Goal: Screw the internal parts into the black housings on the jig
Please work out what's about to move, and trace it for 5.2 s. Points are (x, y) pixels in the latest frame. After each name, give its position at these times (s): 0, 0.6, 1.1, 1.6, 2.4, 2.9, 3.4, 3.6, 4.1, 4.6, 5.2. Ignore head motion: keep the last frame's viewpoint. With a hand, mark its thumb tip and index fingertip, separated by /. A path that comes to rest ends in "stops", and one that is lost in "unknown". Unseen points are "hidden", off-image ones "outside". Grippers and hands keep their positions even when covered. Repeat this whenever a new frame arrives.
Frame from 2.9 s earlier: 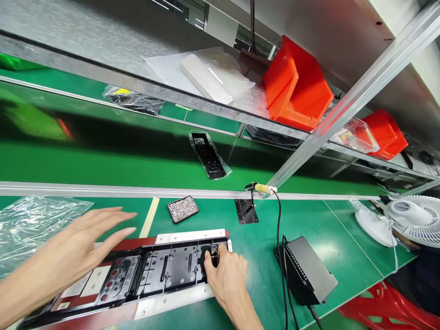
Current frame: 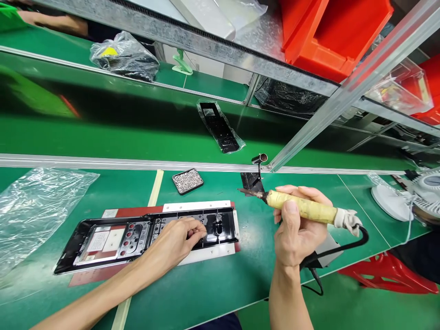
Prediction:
soldering iron with yellow handle: (301, 207) (255, 222) (229, 223) (223, 223) (222, 226) (221, 228) (220, 229) (222, 230) stops
left hand: (204, 229)/(204, 237) (190, 241)/(207, 235) (173, 238)/(186, 230) (174, 239)/(185, 231) (175, 216)/(183, 210) (187, 176)/(187, 183) (200, 180)/(192, 182) (195, 175)/(191, 179) (204, 211)/(206, 218) (208, 215)/(208, 224) (202, 217)/(207, 223)
right hand: (289, 199)/(301, 192) (244, 218)/(251, 210) (219, 218)/(221, 219) (213, 218)/(214, 225) unknown

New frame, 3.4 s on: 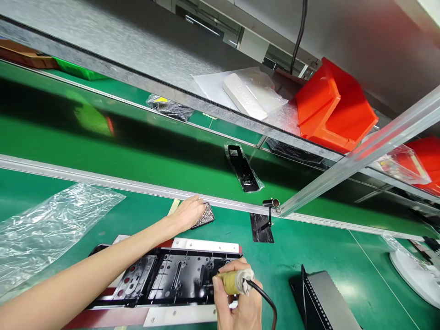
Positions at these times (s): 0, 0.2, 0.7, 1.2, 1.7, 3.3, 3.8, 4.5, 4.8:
left hand: (209, 215)/(201, 216) (206, 210)/(201, 212) (212, 253)/(213, 262) (214, 258)/(212, 271) (208, 260)/(212, 269) (196, 209)/(192, 215) unknown

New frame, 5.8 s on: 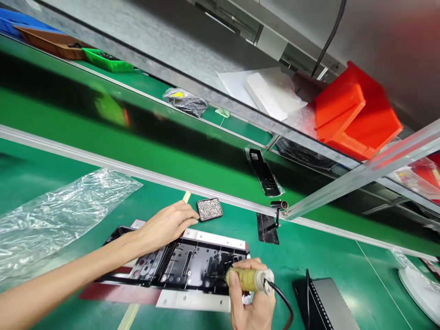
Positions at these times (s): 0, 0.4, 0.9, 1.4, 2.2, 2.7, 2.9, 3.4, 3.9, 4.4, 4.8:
soldering iron with yellow handle: (245, 279) (245, 279) (245, 280) (246, 278) (246, 278) (246, 277) (246, 277) (246, 278) (246, 275) (241, 272) (241, 264)
left hand: (196, 218)/(198, 222) (206, 202)/(205, 208) (212, 204)/(209, 210) (203, 208)/(203, 213) (196, 247)/(196, 256) (192, 251)/(197, 253) (188, 252)/(196, 254) (184, 249)/(197, 253) (179, 255)/(194, 255) (178, 280)/(193, 277) (183, 270)/(197, 268)
right hand: (233, 271)/(236, 270) (235, 269)/(238, 270) (235, 270)/(239, 270) (232, 271)/(237, 271) (234, 269)/(237, 271) (233, 268)/(236, 270) (233, 268)/(235, 269) (234, 267)/(236, 269) (236, 267)/(237, 269) (239, 269)/(234, 267) (237, 261)/(240, 251)

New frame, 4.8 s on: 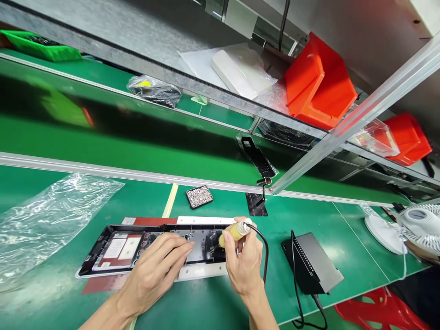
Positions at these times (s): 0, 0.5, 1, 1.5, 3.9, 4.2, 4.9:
soldering iron with yellow handle: (232, 234) (232, 231) (233, 227) (232, 232) (226, 242) (230, 240) (233, 231)
left hand: (181, 251)/(194, 247) (168, 240)/(179, 235) (166, 241)/(177, 237) (167, 242)/(177, 238) (263, 307)/(268, 298) (218, 250)/(221, 246) (225, 203)/(243, 217)
right hand: (228, 232)/(230, 224) (229, 227)/(231, 227) (227, 226)/(235, 212) (231, 224)/(231, 220) (237, 217)/(224, 236) (236, 215)/(218, 230) (232, 214)/(209, 217)

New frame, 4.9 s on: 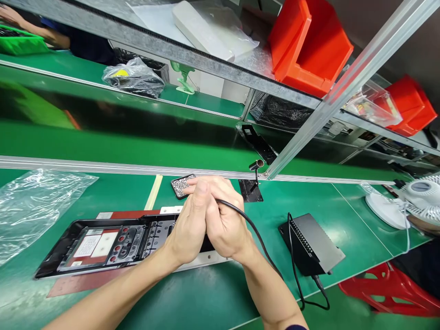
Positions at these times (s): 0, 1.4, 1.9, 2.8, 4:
left hand: (197, 180)/(227, 198) (196, 182)/(211, 210) (198, 181)/(208, 209) (195, 183)/(217, 206) (196, 187)/(207, 216)
right hand: (204, 192)/(178, 198) (199, 192)/(182, 203) (202, 192)/(186, 204) (199, 193)/(182, 200) (200, 195)/(184, 203)

